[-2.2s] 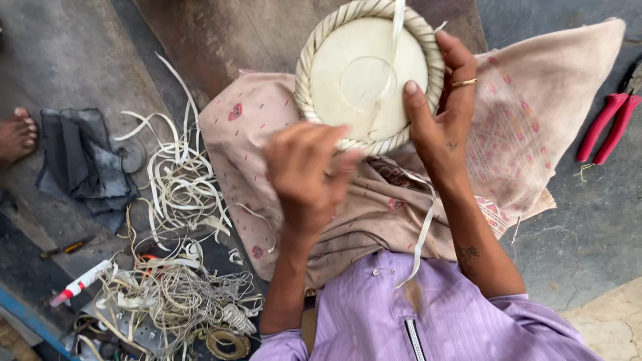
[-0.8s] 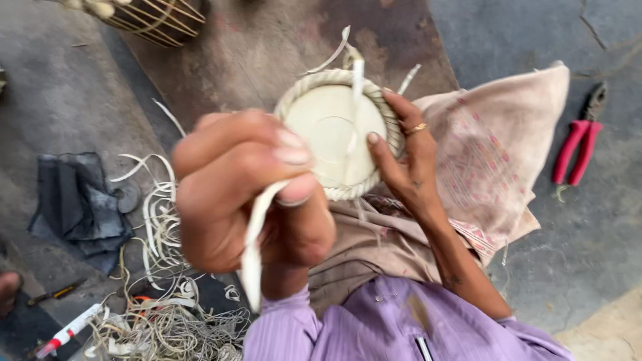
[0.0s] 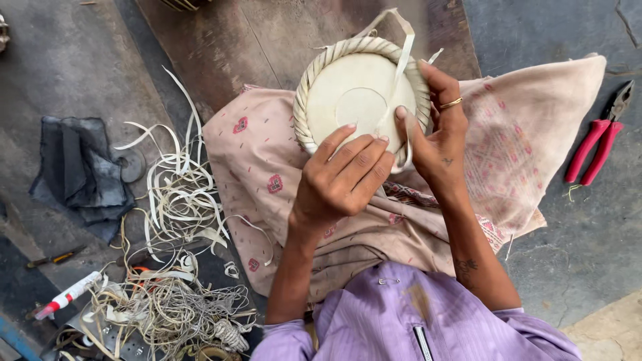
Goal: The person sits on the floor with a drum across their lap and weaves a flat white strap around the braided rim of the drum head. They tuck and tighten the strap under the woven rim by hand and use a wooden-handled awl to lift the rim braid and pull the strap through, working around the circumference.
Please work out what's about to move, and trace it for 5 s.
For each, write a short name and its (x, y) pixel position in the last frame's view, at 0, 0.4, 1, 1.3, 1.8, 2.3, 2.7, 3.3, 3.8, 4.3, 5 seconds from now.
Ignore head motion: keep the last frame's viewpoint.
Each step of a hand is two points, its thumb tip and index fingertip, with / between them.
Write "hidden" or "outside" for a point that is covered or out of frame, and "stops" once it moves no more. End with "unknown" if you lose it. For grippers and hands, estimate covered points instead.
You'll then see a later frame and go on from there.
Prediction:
small drum with braided rim: (362, 104) (354, 114) (358, 106) (356, 106) (354, 97) (355, 88) (356, 92) (353, 89) (351, 89) (361, 81) (368, 89)
flat white strap: (399, 145) (396, 182) (365, 64) (378, 121) (347, 105) (381, 100) (397, 89) (401, 87) (373, 77) (378, 81) (393, 81)
left hand: (380, 160)/(386, 149) (359, 157)/(368, 149) (376, 149)/(354, 120) (366, 162)/(360, 156) (367, 150)/(371, 152) (394, 151)/(400, 140) (395, 138)/(387, 151) (402, 163)/(389, 144) (395, 139)/(386, 150) (406, 141)/(392, 152) (411, 141)/(395, 149)
right hand: (398, 110)/(422, 65) (393, 117)/(410, 72) (404, 108)/(423, 63) (411, 160)/(410, 154) (387, 168)/(380, 172) (405, 152)/(405, 155) (399, 156)/(397, 158) (403, 150)/(404, 149) (396, 148)/(399, 151) (403, 138)/(407, 148) (403, 149)/(410, 159)

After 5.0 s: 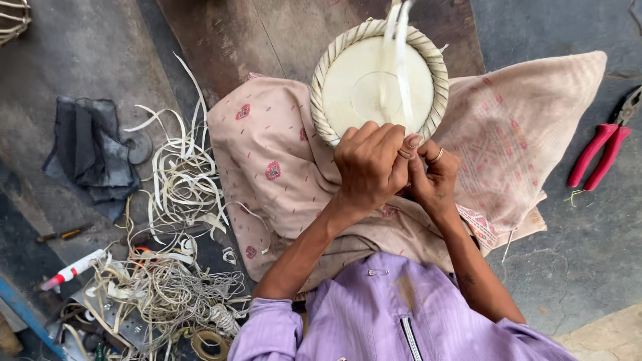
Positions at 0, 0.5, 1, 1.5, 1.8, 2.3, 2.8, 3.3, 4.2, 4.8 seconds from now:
small drum with braided rim: (379, 86) (379, 85) (377, 87) (375, 87) (379, 86) (378, 87) (379, 80) (378, 74) (366, 83) (370, 85)
flat white strap: (403, 80) (390, 87) (383, 94) (372, 87) (384, 86) (371, 90) (384, 78) (393, 72) (364, 65) (379, 68)
left hand: (415, 138)/(399, 144) (413, 141)/(392, 154) (402, 151)/(405, 144) (411, 133)/(402, 140) (408, 139)/(403, 137) (408, 167)/(381, 138) (397, 150)/(379, 132) (396, 154)/(377, 124) (376, 155)/(383, 153) (365, 153)/(370, 150)
right hand: (409, 146)/(414, 157) (407, 152)/(409, 159) (407, 152)/(413, 154) (405, 145)/(408, 153) (414, 142)/(423, 146) (397, 143)/(401, 131) (392, 133)/(393, 134) (394, 123)/(398, 120) (500, 164)/(520, 160) (573, 158)/(579, 133)

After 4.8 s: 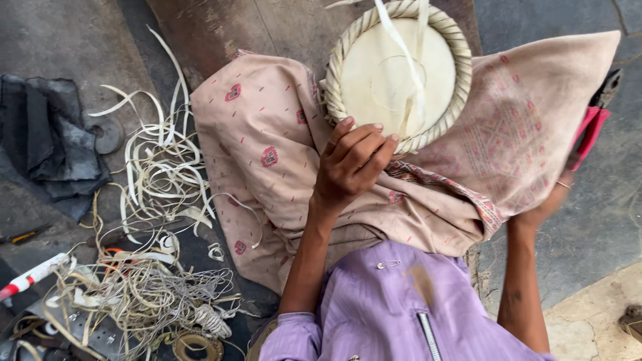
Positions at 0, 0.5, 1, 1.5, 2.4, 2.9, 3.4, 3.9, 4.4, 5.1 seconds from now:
small drum with braided rim: (398, 76) (398, 74) (398, 74) (398, 74) (398, 74) (396, 73) (396, 71) (388, 71) (387, 66) (370, 93)
wooden-handled awl: hidden (588, 244) (488, 223) (492, 214) (522, 172) (518, 152) (504, 143) (459, 94) (505, 185) (485, 241)
left hand: (386, 143)/(394, 140) (431, 211)/(418, 193) (398, 217)/(388, 214) (406, 194)/(399, 171) (412, 138)/(408, 136) (400, 144)/(393, 141) (400, 153)/(398, 137) (398, 148)/(385, 145) (398, 153)/(388, 149) (373, 165)/(357, 176)
right hand: (575, 146)/(577, 123) (592, 278)/(589, 231) (502, 243)/(538, 222) (500, 244)/(486, 212) (530, 209)/(507, 173) (545, 183)/(512, 139) (533, 170)/(500, 128) (472, 108)/(468, 101) (490, 244)/(482, 220) (498, 265)/(494, 230)

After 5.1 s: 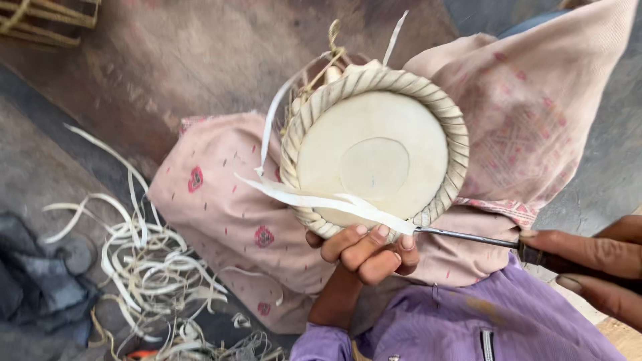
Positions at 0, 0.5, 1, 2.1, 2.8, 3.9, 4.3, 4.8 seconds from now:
small drum with braided rim: (373, 152) (395, 145) (409, 148) (406, 134) (418, 126) (431, 137) stops
flat white strap: (336, 203) (336, 203) (336, 203) (336, 203) (401, 168) (349, 218) (260, 280) (200, 286)
wooden-handled awl: (542, 254) (537, 264) (540, 262) (495, 283) (516, 236) (502, 205) (507, 207) (579, 248)
left hand: (406, 234)/(391, 253) (384, 217)/(376, 228) (403, 81)/(386, 54) (396, 60)/(387, 39) (353, 78)/(361, 43) (361, 259)/(373, 248) (282, 350)/(250, 360) outside
right hand: (567, 279)/(548, 239) (559, 298)/(540, 256) (547, 281)/(531, 269) (494, 296)/(508, 273) (508, 251)/(539, 232) (505, 217)/(487, 189) (510, 215)/(495, 186) (544, 250)/(589, 218)

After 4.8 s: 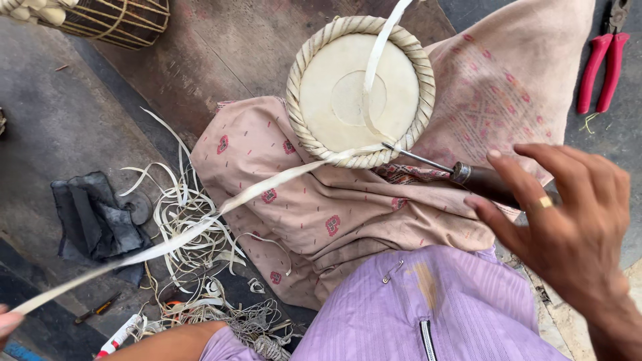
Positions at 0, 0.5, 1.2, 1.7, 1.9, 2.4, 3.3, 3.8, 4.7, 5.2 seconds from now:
flat white strap: (216, 214) (323, 192) (362, 199) (306, 199) (309, 210) (260, 197) (245, 206) (261, 200) (272, 220) (288, 208)
wooden-handled awl: (471, 178) (471, 178) (471, 178) (471, 178) (471, 178) (475, 173) (470, 172) (471, 169) (459, 173) (459, 175)
left hand: (100, 266)/(79, 257) (300, 269)/(283, 269) (136, 280)/(118, 284) (256, 195)/(296, 178) (189, 213)/(215, 181) (206, 171)/(198, 142) (305, 137)/(327, 148) (351, 180)/(329, 180) (361, 168)/(357, 167) (374, 160)/(370, 158)
right hand: (478, 201)/(502, 166) (323, 274)/(311, 248) (397, 196)/(390, 199) (363, 209)/(361, 206) (356, 217)/(352, 209) (473, 196)/(486, 150) (477, 194)/(484, 155) (476, 190)/(481, 151) (462, 185)/(474, 155) (461, 186)/(474, 158)

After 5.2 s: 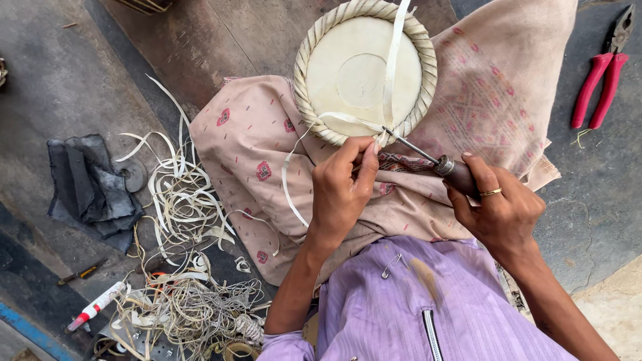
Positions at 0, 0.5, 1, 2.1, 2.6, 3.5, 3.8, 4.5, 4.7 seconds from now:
small drum with braided rim: (365, 74) (365, 74) (365, 74) (323, 60) (369, 69) (366, 70) (367, 70) (366, 71) (359, 71)
flat white strap: (286, 186) (260, 181) (265, 181) (335, 131) (363, 133) (381, 152) (419, 179) (413, 178) (393, 167)
wooden-handled awl: (453, 171) (454, 171) (459, 173) (553, 237) (542, 175) hidden hidden hidden hidden
left hand: (374, 147)/(371, 144) (382, 136)/(380, 128) (369, 151)/(352, 151) (312, 91)/(209, 97) (332, 106)/(284, 72) (306, 82)/(295, 59) (304, 82)/(304, 60) (312, 85)/(315, 64) (327, 107)/(325, 90)
right hand: (454, 184)/(469, 157) (455, 184)/(471, 157) (456, 196)/(473, 163) (511, 235)/(521, 230) (551, 127)/(546, 135) (409, 155)/(408, 156) (478, 210)/(477, 208) (481, 203)/(485, 200) (416, 185)/(409, 170)

